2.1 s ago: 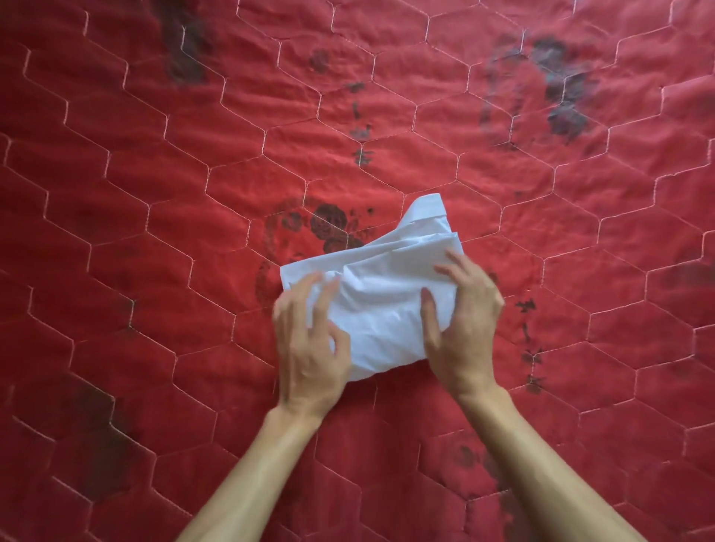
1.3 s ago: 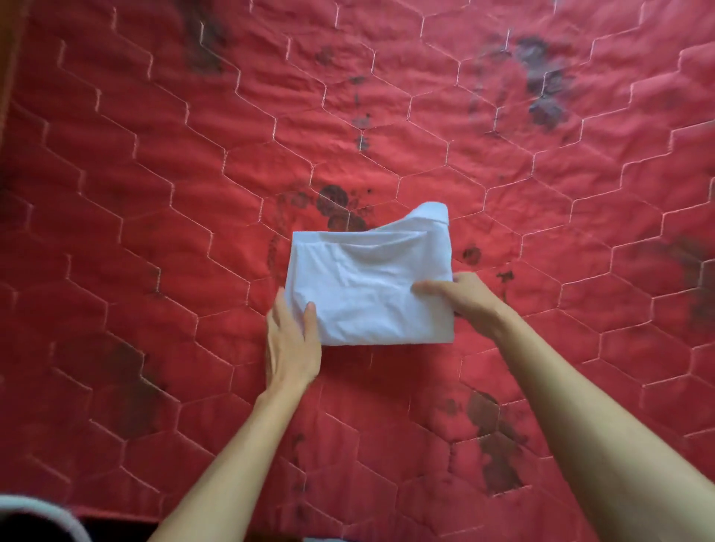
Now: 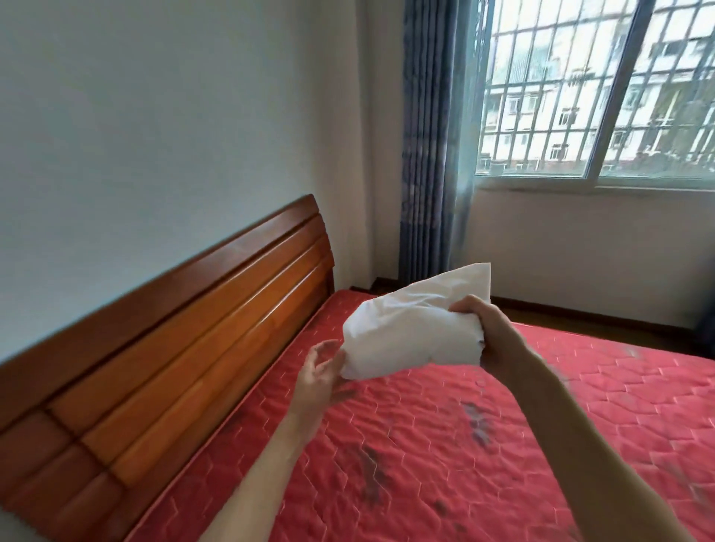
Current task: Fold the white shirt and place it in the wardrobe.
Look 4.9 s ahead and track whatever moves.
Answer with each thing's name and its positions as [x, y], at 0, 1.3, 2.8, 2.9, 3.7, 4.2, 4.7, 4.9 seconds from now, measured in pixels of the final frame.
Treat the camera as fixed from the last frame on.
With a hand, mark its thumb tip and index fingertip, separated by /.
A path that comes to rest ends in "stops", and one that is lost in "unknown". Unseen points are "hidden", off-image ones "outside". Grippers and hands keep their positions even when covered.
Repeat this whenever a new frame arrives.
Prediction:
white shirt: [416, 327] [59, 394] hidden hidden hidden hidden hidden hidden
left hand: [348, 352]/[342, 346] outside unknown
right hand: [451, 310]/[442, 304] [137, 337]/[147, 308] unknown

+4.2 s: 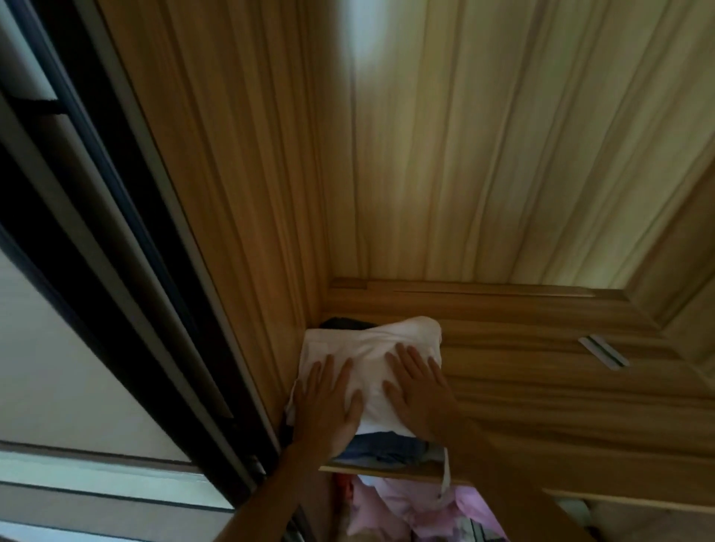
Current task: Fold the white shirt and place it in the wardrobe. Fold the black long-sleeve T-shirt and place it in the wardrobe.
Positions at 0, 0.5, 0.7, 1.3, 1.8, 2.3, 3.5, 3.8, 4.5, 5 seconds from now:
left hand: [361, 392]/[350, 359] [347, 409]/[338, 408] [341, 416]/[336, 419] outside unknown
right hand: [389, 383]/[391, 348] [393, 384]/[393, 367] [390, 411]/[386, 400] outside unknown

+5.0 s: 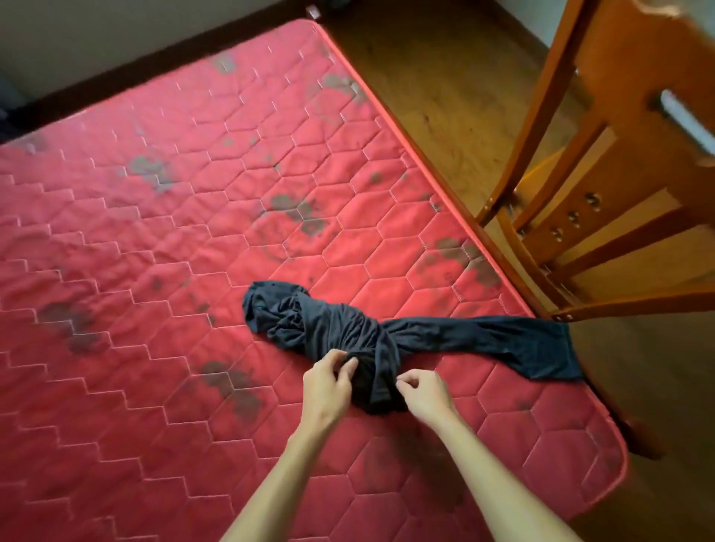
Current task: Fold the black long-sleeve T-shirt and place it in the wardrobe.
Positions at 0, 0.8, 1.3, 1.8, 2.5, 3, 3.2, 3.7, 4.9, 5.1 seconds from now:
black long-sleeve T-shirt: [360, 341] outside hidden hidden hidden hidden hidden hidden hidden hidden

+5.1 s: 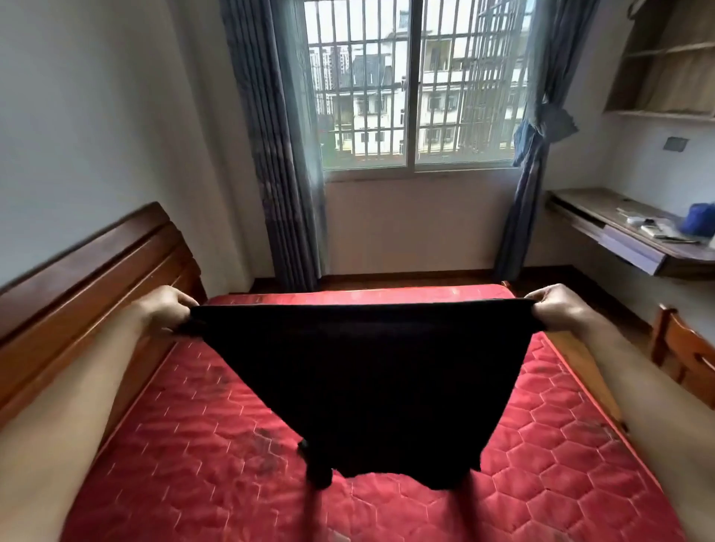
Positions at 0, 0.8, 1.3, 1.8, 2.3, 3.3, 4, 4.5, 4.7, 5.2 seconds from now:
black long-sleeve T-shirt: [374, 386] [351, 250] [345, 238] [349, 410] [363, 478] [373, 532] [380, 534] [384, 537] [385, 541] outside
left hand: [188, 330]/[197, 326] [245, 176]/[257, 165] [220, 209]/[234, 197] [257, 481]/[271, 461] outside outside outside outside outside outside
right hand: [532, 316]/[521, 320] [448, 185]/[441, 180] [464, 223]/[451, 213] [449, 457]/[433, 444] outside outside outside outside outside outside

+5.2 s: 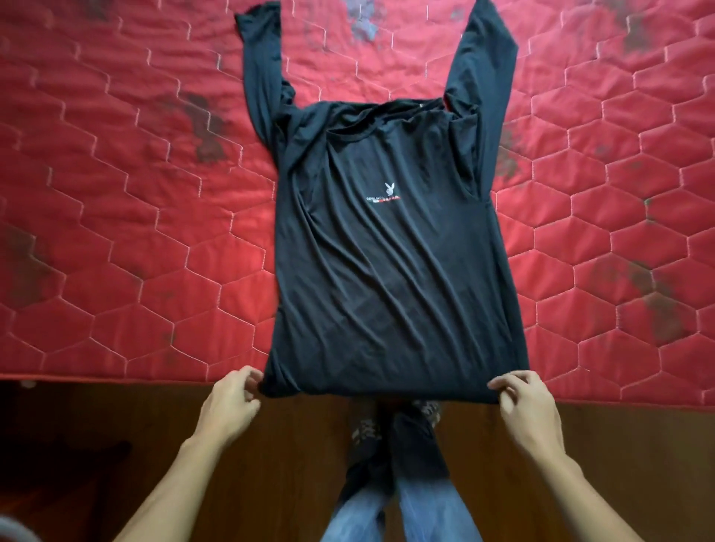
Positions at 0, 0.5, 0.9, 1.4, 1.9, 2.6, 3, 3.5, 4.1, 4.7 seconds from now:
black long-sleeve T-shirt: [391, 257] [387, 251] [389, 209] [380, 186] [355, 172] [355, 185] [339, 184] [317, 191] [327, 175] [340, 149]
left hand: [259, 402]/[263, 380] [259, 244]/[262, 237] [281, 98]/[276, 120] [116, 72]/[122, 75] [119, 93]/[115, 106] [233, 138]/[234, 130] [201, 122]/[200, 120] [236, 111]/[233, 100] [240, 93]/[241, 77] [247, 40]/[244, 25]
right hand: [508, 399]/[489, 392] [368, 249]/[355, 220] [356, 225]/[341, 171] [368, 224]/[344, 182] [334, 135]/[335, 131] [355, 101]/[348, 93] [376, 107]/[375, 104] [405, 127]/[412, 104] [447, 76]/[444, 66] [409, 20]/[413, 18]

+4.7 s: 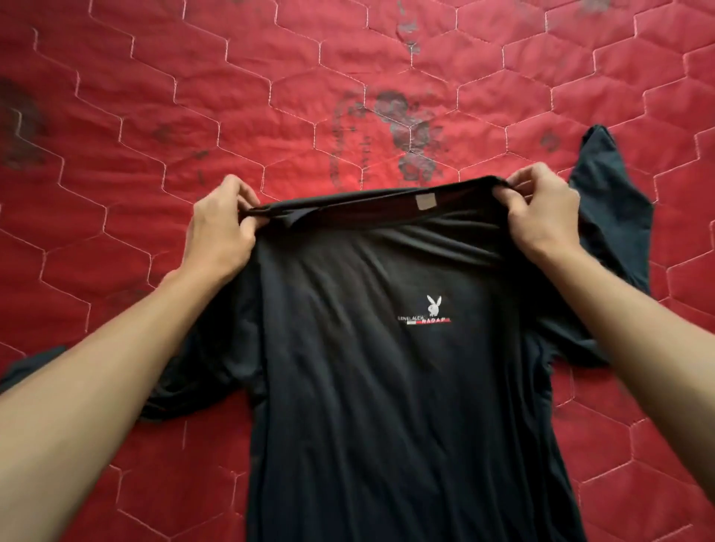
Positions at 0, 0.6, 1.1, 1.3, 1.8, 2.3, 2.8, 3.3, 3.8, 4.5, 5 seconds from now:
black long-sleeve T-shirt: [402, 386] [408, 395] [366, 423] [333, 436] [288, 421] [145, 500] [315, 473] [395, 413] [392, 369] [379, 356] [506, 376]
left hand: [259, 221]/[254, 205] [151, 409]/[130, 398] outside outside outside outside [117, 355]/[135, 306] [260, 289]/[265, 268] [244, 192]/[244, 194] [483, 310]/[503, 293] outside
right hand: [500, 189]/[506, 185] [310, 382]/[296, 347] [312, 414]/[297, 355] [301, 402]/[293, 346] [290, 392]/[285, 350] [80, 450]/[98, 378] [440, 297]/[439, 293] [524, 300]/[529, 280] [485, 207]/[492, 205] [687, 275]/[679, 279] outside

